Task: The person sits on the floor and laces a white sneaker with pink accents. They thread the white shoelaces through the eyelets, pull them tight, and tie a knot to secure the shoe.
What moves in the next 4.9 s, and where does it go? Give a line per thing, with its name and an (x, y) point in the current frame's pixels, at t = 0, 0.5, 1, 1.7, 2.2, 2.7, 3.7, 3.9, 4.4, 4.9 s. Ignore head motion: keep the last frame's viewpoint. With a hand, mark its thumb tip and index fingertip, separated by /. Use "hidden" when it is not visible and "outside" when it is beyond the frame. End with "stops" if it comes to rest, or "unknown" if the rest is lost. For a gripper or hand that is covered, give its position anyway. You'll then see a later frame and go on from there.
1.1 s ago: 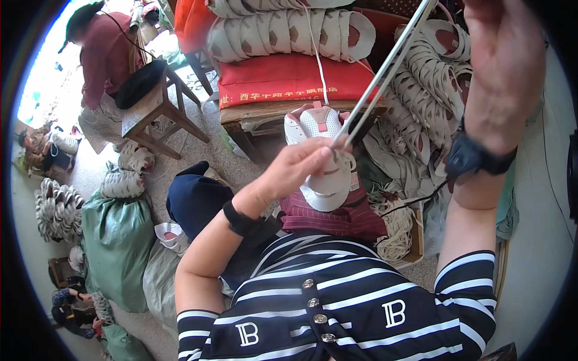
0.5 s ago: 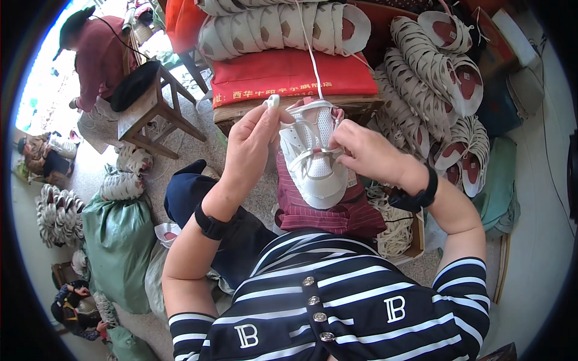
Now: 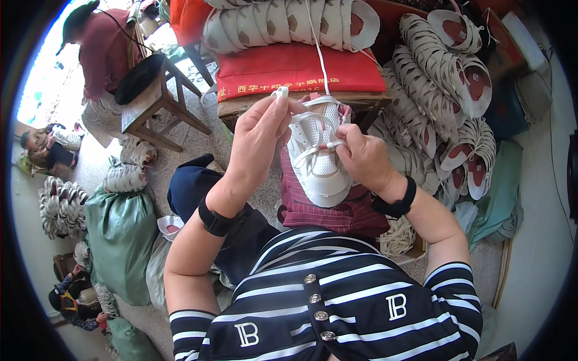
white shoelace: (314, 140) (313, 111) (284, 96) (294, 117) (282, 90) (319, 143) (320, 148) (320, 148) (317, 148) (323, 150)
left hand: (279, 95)/(303, 110) (230, 10)/(295, 8) (210, 41)/(246, 38) (227, 43)/(264, 44) (188, 45)/(225, 37) (146, 136)/(148, 136) (287, 140)/(294, 144) (295, 145)/(300, 151) (298, 149)/(300, 159) (304, 148)/(299, 146)
right hand: (339, 143)/(342, 137) (330, 192)/(320, 177) (313, 140)/(308, 132) (335, 157)/(333, 147) (310, 156)/(308, 148) (413, 85)/(417, 98) (348, 143)/(344, 145) (344, 143)/(344, 148) (339, 146)/(343, 144) (345, 141)/(338, 128)

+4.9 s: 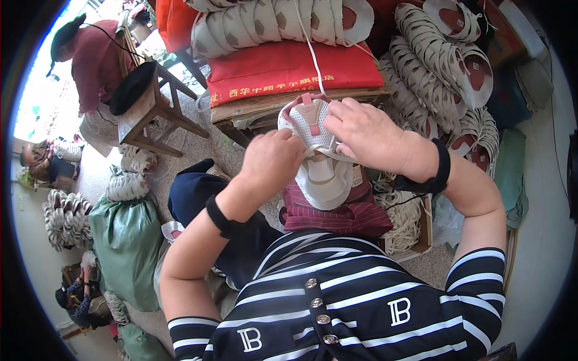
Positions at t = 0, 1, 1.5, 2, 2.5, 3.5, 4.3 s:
white shoelace: (321, 152) (319, 151) (297, 157) (315, 142) stops
left hand: (300, 151)/(295, 149) (316, 133)/(317, 139) (313, 109)/(324, 106) (180, 115)/(184, 115) (277, 154)/(265, 136) (289, 137)/(286, 139) (238, 124)/(234, 118)
right hand: (342, 142)/(335, 128) (324, 132)/(329, 135) (311, 125)/(308, 141) (451, 62)/(443, 63) (358, 138)/(349, 129) (351, 122)/(352, 116) (358, 113)/(356, 112)

